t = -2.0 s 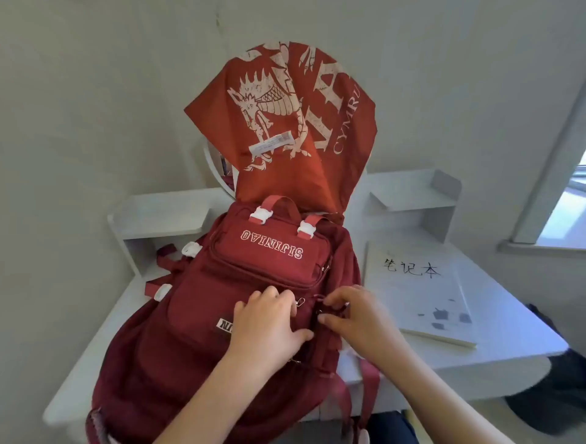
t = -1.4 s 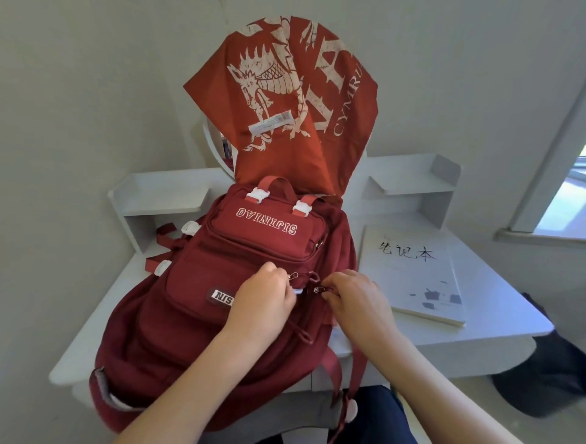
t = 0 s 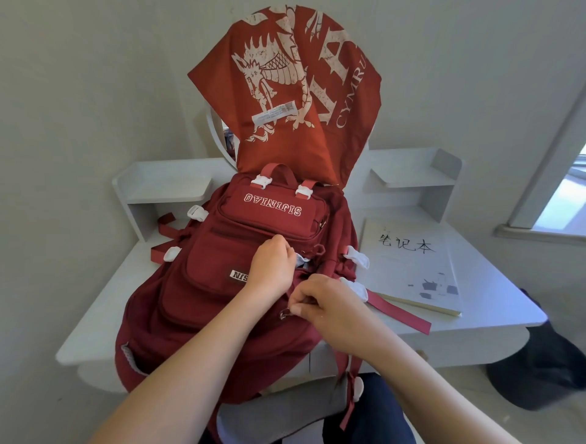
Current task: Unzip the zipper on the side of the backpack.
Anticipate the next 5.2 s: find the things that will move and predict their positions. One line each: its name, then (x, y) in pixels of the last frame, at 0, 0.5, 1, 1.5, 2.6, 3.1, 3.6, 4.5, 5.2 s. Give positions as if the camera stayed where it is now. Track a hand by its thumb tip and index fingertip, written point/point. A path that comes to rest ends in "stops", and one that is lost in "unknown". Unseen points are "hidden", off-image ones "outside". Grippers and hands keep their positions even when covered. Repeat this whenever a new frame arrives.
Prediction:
dark red backpack: (247, 279) (243, 281) (243, 280) (243, 283) (252, 278) (279, 270) (280, 280) stops
left hand: (289, 245)/(286, 254) (286, 287)/(290, 292) (294, 304)/(278, 307) (264, 314)/(252, 321) (219, 238)/(200, 247) (223, 221)/(214, 226) (261, 248)/(256, 231) (295, 350)/(290, 345) (235, 319)/(231, 326)
right hand: (291, 304)/(288, 308) (289, 294)/(299, 306) (280, 329)/(283, 313) (286, 325)/(285, 320) (311, 283)/(329, 271) (338, 232)/(330, 214) (335, 258)/(332, 245) (302, 333)/(301, 323) (308, 298)/(312, 302)

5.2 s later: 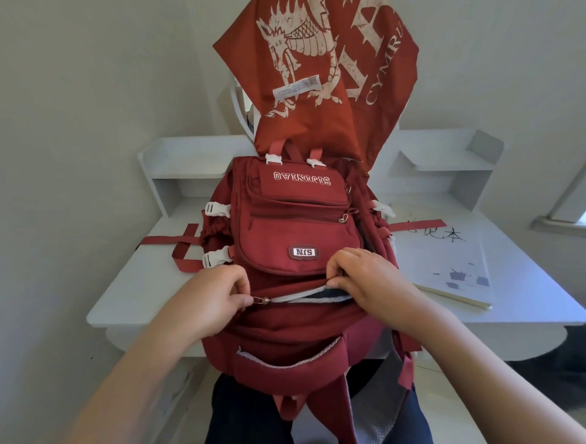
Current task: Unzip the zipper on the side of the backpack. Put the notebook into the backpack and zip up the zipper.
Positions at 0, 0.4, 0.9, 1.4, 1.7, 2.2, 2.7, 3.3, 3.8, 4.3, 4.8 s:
left hand: (253, 295)/(249, 301) (263, 309)/(253, 310) (252, 300)/(244, 304) (213, 272)/(214, 275) (215, 263)/(216, 266) (213, 236)/(211, 239) (216, 219)/(215, 222) (269, 226)/(263, 208) (373, 261)/(373, 246) (431, 253)/(414, 242) (426, 251)/(401, 233)
right hand: (328, 279)/(332, 282) (313, 290)/(299, 274) (282, 300)/(268, 297) (288, 284)/(273, 273) (247, 295)/(258, 282) (273, 246)/(281, 248) (276, 245)/(283, 247) (275, 256)/(285, 252) (404, 234)/(401, 231) (466, 252)/(488, 240) (479, 249)/(495, 241)

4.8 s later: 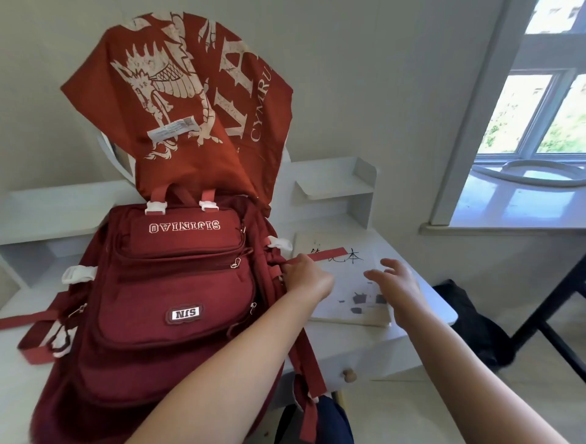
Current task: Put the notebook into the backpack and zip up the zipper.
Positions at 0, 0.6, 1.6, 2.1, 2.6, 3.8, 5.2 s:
dark red backpack: (172, 319) (172, 319) (172, 319) (169, 328) (174, 329) (174, 330) (155, 334)
white notebook: (342, 276) (375, 284) (333, 281) (332, 300) (330, 304) (328, 313) (270, 355)
left hand: (322, 281)/(300, 264) (344, 284)/(332, 273) (263, 276)/(262, 267) (262, 349)/(242, 324) (254, 322)/(253, 326) (249, 344)/(241, 337) (190, 221)/(204, 223)
right hand: (366, 271)/(381, 259) (400, 283)/(416, 267) (363, 268)/(376, 261) (358, 287)/(366, 275) (356, 291)/(365, 278) (353, 300)/(358, 290) (292, 314)/(300, 300)

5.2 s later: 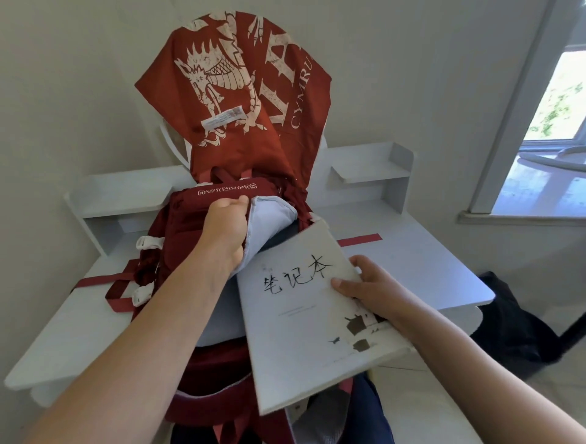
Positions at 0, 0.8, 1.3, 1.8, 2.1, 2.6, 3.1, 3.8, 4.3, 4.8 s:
dark red backpack: (215, 288) (226, 293) (226, 295) (230, 291) stops
white notebook: (311, 313) (269, 297) (263, 294) (262, 264) (264, 262) (265, 280) hidden hidden hidden hidden
left hand: (244, 195)/(255, 197) (246, 199)/(260, 208) (247, 196)/(258, 201) (251, 198)/(261, 209) (254, 201)/(262, 212) (261, 222)/(265, 236) (245, 250)/(251, 248) (155, 273)/(164, 252) (150, 273)/(154, 273) (148, 306)/(151, 306)
right hand: (331, 280)/(338, 270) (292, 274)/(304, 269) (306, 291)/(309, 290) (269, 265)/(273, 265) (262, 266)/(263, 261) (281, 258)/(276, 253) (276, 249)/(273, 236) (196, 307)/(178, 270) (202, 291)/(172, 275) (202, 290)/(173, 275)

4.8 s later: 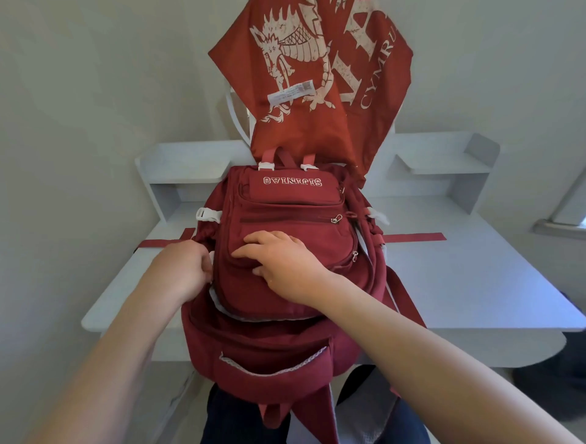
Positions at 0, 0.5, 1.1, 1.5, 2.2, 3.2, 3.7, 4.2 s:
left hand: (208, 275)/(210, 275) (230, 309)/(236, 315) (253, 313)/(251, 310) (250, 284)/(241, 284) (239, 324)/(248, 307) (298, 326)/(289, 301) (321, 322)/(316, 311) (309, 318)/(307, 306)
right hand: (259, 267)/(233, 249) (259, 268)/(233, 250) (250, 294)/(245, 275) (243, 313)/(234, 274) (264, 292)/(256, 291) (305, 302)/(321, 303) (331, 311)/(328, 305) (345, 299)/(341, 297)

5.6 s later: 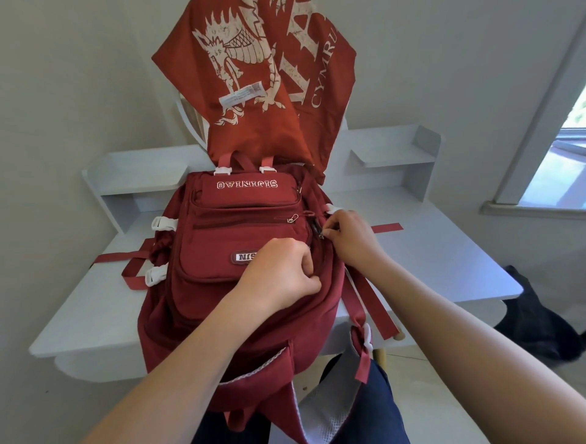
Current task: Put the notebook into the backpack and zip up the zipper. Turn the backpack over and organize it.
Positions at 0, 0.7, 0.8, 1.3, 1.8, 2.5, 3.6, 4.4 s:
dark red backpack: (243, 273) (244, 275) (245, 275) (247, 281) (233, 306) (174, 226) (188, 161) (240, 162)
left hand: (318, 279)/(309, 277) (247, 246)/(242, 254) (218, 246)/(215, 248) (177, 263)/(154, 262) (164, 228)/(160, 228) (161, 82)/(163, 78) (269, 7)/outside (224, 79)/(217, 79)
right hand: (329, 232)/(325, 235) (252, 273)/(261, 250) (239, 294)/(247, 259) (220, 282)/(231, 272) (192, 273)/(213, 267) (212, 163)/(243, 87) (283, 51)/(292, 73) (306, 102)/(312, 118)

